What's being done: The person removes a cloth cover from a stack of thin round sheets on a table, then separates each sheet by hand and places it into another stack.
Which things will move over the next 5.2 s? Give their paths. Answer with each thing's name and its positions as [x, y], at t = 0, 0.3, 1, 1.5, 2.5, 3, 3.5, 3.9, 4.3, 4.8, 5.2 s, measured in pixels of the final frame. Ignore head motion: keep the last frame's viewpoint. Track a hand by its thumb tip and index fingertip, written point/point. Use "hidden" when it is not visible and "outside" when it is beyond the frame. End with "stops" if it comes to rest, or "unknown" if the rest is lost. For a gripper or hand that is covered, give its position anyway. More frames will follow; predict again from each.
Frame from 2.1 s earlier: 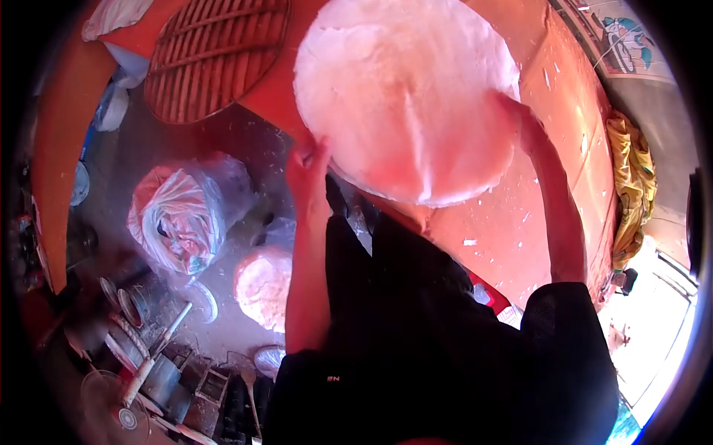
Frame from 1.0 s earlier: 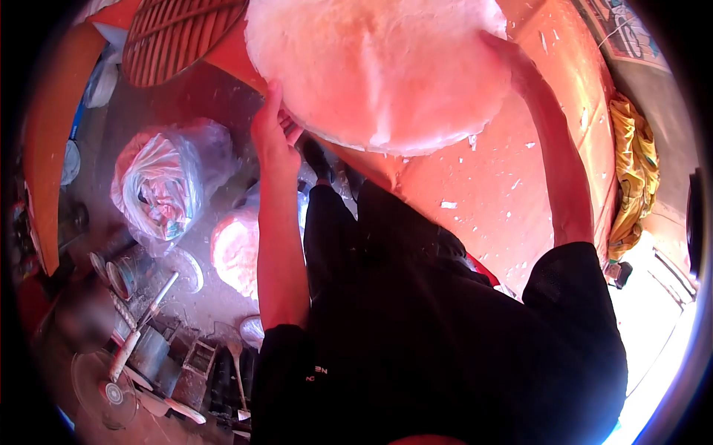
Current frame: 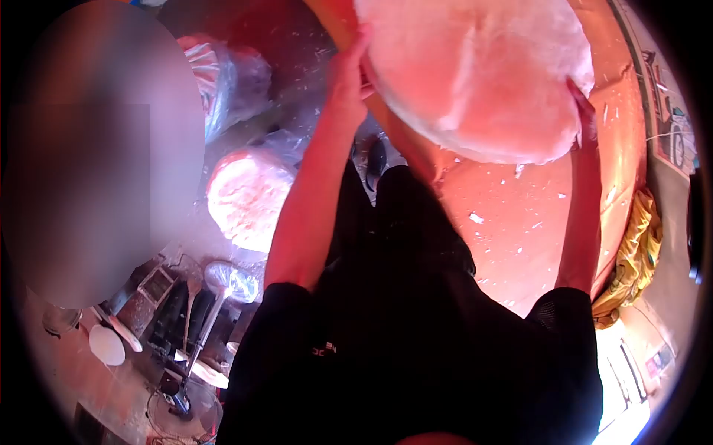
neat stack of round sheets: [474, 65] [464, 95] [471, 127] [358, 179] [245, 209] [246, 206] [254, 207] stops
clear plastic bag: [278, 145] [278, 145] [278, 145] [278, 145] [278, 145] [278, 145] [285, 213] [300, 229] [296, 234] [295, 247] [299, 229]
left hand: [365, 30]/[376, 46] [347, 35]/[371, 35] [351, 77]/[383, 74] [257, 241]/[259, 215] [232, 252]/[236, 244] [229, 259]/[229, 249] [260, 250]/[262, 247] [292, 245]/[292, 239] [297, 235]/[299, 231] [297, 257]/[296, 257] [266, 261]/[265, 255]
right hand: [571, 88]/[555, 80] [544, 147]/[527, 132] [566, 167]/[545, 158] [476, 184]/[473, 163] [256, 177]/[255, 171] [297, 169]/[307, 160] [303, 207]/[306, 213] [331, 226]/[331, 218] [314, 241]/[316, 234] [307, 234]/[308, 218] [300, 176]/[297, 160]

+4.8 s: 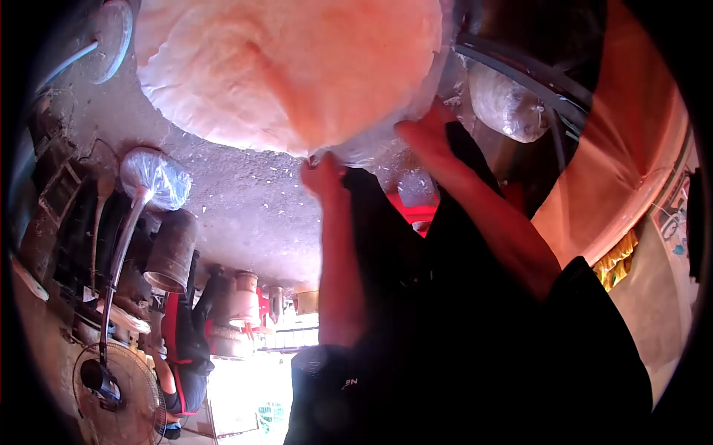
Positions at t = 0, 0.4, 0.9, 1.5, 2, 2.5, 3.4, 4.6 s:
clear plastic bag: [384, 136] [421, 107] [446, 68] [452, 9] outside outside outside outside
left hand: [329, 153]/[319, 152] [256, 148]/[253, 138] [211, 127]/[200, 128] [183, 113]/[177, 109] [156, 85]/[167, 74] [157, 40]/[165, 34] [148, 140]/[151, 132] unknown
right hand: [403, 120]/[406, 92] [449, 23]/[447, 0] outside outside outside outside outside unknown

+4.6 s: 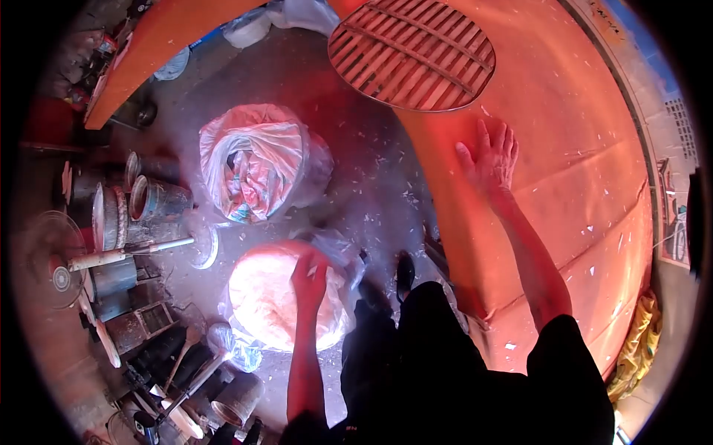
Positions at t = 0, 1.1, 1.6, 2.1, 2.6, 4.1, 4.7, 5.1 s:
round slatted bamboo rack: [412, 53] [279, 297] [283, 281] stops
left hand: [324, 263]/[315, 254] [286, 348]/[285, 341] [283, 308]/[278, 306] [299, 137]/[300, 136] [265, 95]/[267, 96] outside outside outside
right hand: [463, 145]/[485, 122] [461, 143]/[477, 118] [468, 143]/[489, 119] [464, 135]/[483, 108] [440, 59]/[451, 41] outside outside outside

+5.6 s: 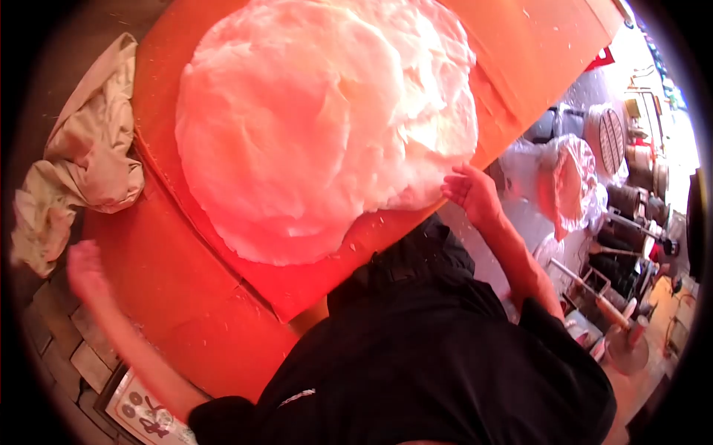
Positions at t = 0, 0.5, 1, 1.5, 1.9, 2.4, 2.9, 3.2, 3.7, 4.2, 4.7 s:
pale cloth cover: [84, 156] [107, 157] stops
loose pile of round sheets: [323, 122] [323, 122] [323, 122] [332, 155] [340, 125] [350, 101] [339, 127] [318, 121] [284, 96] [328, 117] [328, 134]
left hand: [78, 249]/[82, 243] [362, 251]/[364, 236] [368, 244]/[364, 221] [379, 223]/[384, 216] [344, 193]/[333, 164] [329, 171]/[316, 138] [345, 196]/[334, 168] [370, 222]/[378, 208] [325, 145]/[308, 107] [328, 161]/[331, 148] [265, 181]/[273, 169]
right hand: [465, 164]/[453, 169] [416, 209]/[396, 217] [400, 208]/[389, 207] [402, 215]/[398, 214] [399, 214]/[392, 201] [426, 151]/[421, 152] [416, 139]/[402, 142] [428, 128]/[412, 132] [448, 122]/[431, 128] [404, 106]/[381, 118] [425, 169]/[420, 181]

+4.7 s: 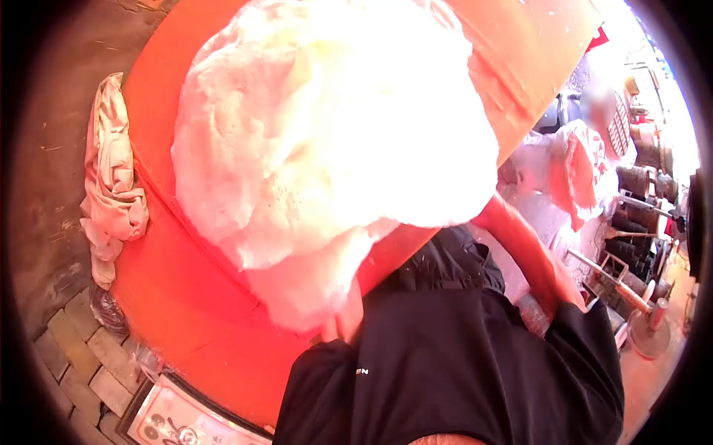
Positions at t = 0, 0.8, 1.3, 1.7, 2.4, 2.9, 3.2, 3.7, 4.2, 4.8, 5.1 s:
loose pile of round sheets: [334, 145] [325, 123] [322, 39] hidden outside stops
few thin round sheets: [310, 77] [310, 77] [310, 77] [310, 77] [310, 77] [310, 77] [289, 82] [289, 120] outside outside outside
left hand: [273, 201]/[280, 188] [295, 213]/[298, 205] [397, 39]/[388, 34] unknown
right hand: [439, 174]/[435, 187] [290, 136]/[287, 79] [578, 6]/outside unknown

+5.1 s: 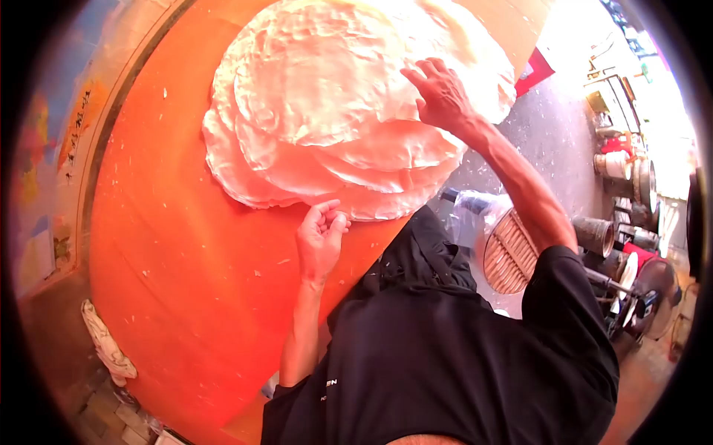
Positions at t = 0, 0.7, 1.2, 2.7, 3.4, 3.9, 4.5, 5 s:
few thin round sheets: [323, 72] [362, 52] [339, 69] [349, 66] [301, 95] [289, 83] [311, 104] [321, 110]
left hand: [342, 215]/[339, 203] [371, 108]/[379, 97] [372, 119]/[371, 112] [338, 159]/[347, 153] [346, 121]/[336, 113] [355, 140]/[349, 134] [319, 169]/[333, 146] [335, 165]/[334, 152]
right hand: [422, 98]/[405, 76] [401, 31]/[390, 28] [421, 83]/[401, 59] outside outside outside [372, 77]/[367, 85] [403, 115]/[406, 95]

